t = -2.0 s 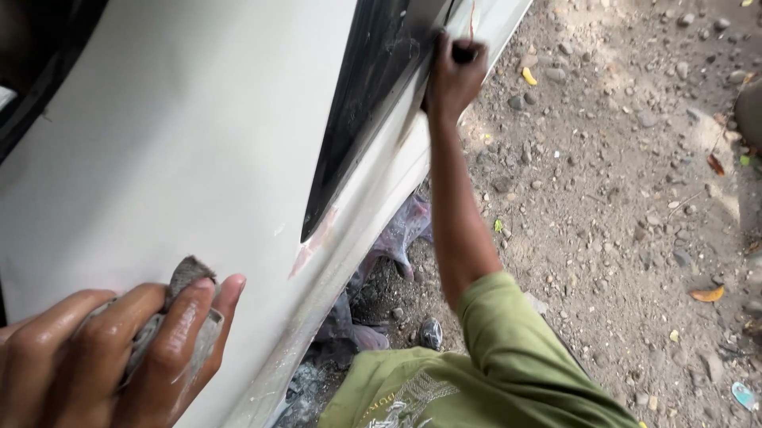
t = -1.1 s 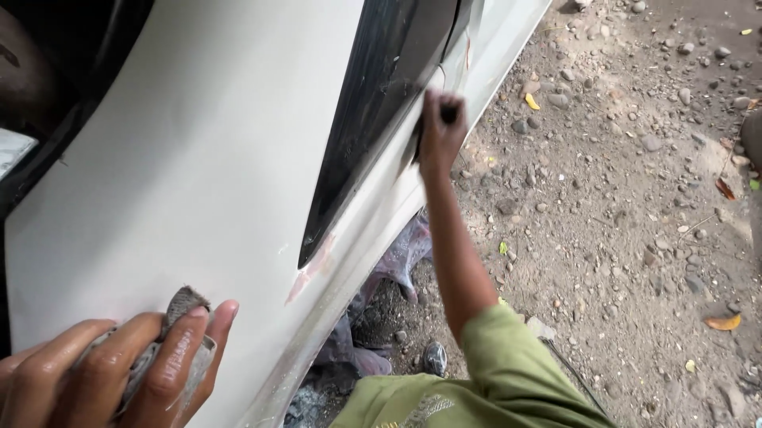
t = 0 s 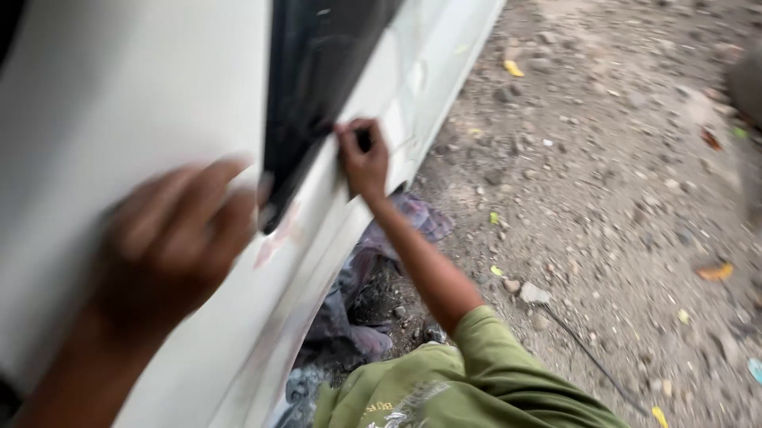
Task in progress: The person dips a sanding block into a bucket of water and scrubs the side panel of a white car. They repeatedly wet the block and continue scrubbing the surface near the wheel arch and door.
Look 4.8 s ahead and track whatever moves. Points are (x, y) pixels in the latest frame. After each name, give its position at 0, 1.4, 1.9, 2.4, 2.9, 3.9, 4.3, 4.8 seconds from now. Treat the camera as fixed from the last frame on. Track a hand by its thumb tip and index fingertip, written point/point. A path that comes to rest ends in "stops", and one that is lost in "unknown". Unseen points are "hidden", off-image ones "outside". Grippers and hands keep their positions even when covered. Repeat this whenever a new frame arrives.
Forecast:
crumpled gray rag: (252, 200) (250, 147) (202, 166) (189, 165) (147, 167) (160, 165) (175, 172) (192, 175)
black sandpaper sheet: (357, 146) (392, 164) (367, 162) (358, 180) (340, 193) (372, 162) (362, 158) (356, 173)
left hand: (242, 213)/(229, 194) (262, 155)/(272, 142) (239, 195)/(208, 142) (238, 199)/(201, 145) (208, 208)/(157, 151) (212, 199)/(171, 159) (213, 206)/(173, 156) (223, 207)/(180, 150)
right hand: (346, 122)/(354, 126) (376, 149)/(381, 157) (350, 151)/(356, 159) (342, 155)/(351, 164) (332, 164)/(339, 170) (357, 145)/(366, 142) (347, 145)/(353, 150) (343, 148)/(350, 154)

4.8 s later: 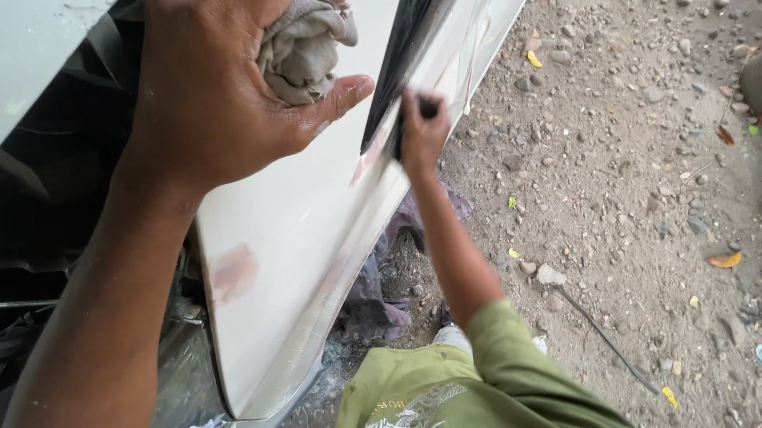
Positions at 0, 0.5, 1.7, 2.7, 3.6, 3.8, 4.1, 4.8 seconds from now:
crumpled gray rag: (302, 52) (301, 61) (241, 77) (291, 77) (324, 57) (325, 89) (319, 91) (486, 178)
black sandpaper sheet: (418, 117) (448, 70) (458, 83) (454, 89) (431, 111) (449, 90) (494, 16) (595, 265)
left hand: (325, 98)/(297, 17) (347, 100)/(316, 23) (322, 132)/(284, 19) (361, 113)/(329, 21) (373, 80)/(345, 10) (384, 108)/(356, 24) (373, 107)/(343, 29) (455, 99)/(451, 94)
right hand: (408, 87)/(412, 96) (438, 49)/(439, 64) (460, 42)/(464, 54) (440, 75)/(440, 87) (426, 79)/(429, 89) (441, 65)/(443, 78) outside/(491, 5) (568, 256)/(585, 251)

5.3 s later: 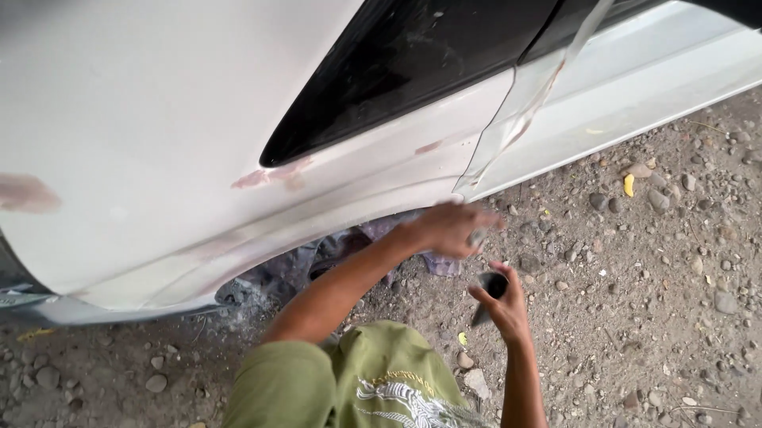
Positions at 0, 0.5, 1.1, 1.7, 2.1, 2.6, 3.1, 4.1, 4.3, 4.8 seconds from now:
crumpled gray rag: (476, 238) (404, 277) (350, 259) (353, 253) (254, 270) (212, 267) (208, 272) (194, 269) (195, 265) (187, 260)
black sandpaper sheet: (491, 294) (426, 276) (379, 275) (377, 271) (442, 154) (455, 135) (468, 130) (482, 128) (498, 120) (493, 129)
left hand: (478, 242)/(495, 228) (399, 282)/(407, 270) (371, 269)/(368, 258) (367, 255)/(368, 252) (284, 243)/(271, 239) (245, 241)/(231, 234) (234, 257)/(222, 239) (212, 261)/(199, 243) (208, 260)/(200, 234) (200, 255)/(190, 230)
right hand: (473, 293)/(491, 270) (412, 294)/(408, 259) (375, 285)/(375, 261) (376, 259)/(374, 256) (467, 126)/(465, 126) (479, 117)/(477, 118) (506, 102)/(506, 102) (515, 105)/(515, 106) (525, 103)/(524, 104) (523, 109)/(524, 108)

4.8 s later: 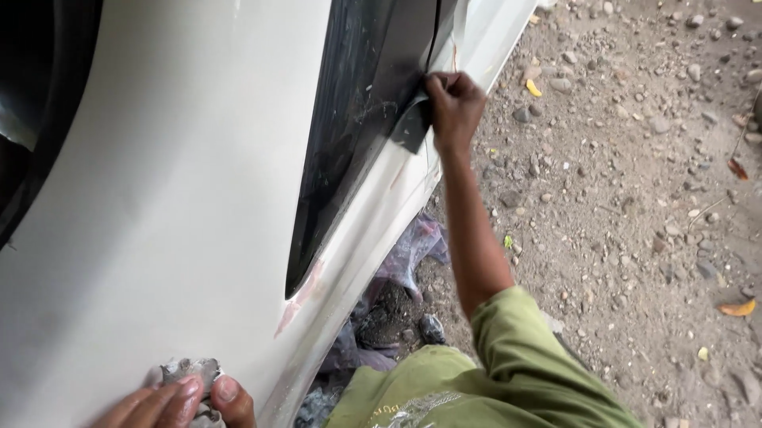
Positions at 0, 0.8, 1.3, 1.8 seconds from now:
crumpled gray rag: (200, 398) (209, 388) (225, 378) (274, 343)
black sandpaper sheet: (413, 121) (418, 115) (409, 159) (410, 126)
left hand: (213, 387)/(186, 368) (228, 363)/(200, 353) (241, 351)/(218, 341) (299, 318)/(277, 315)

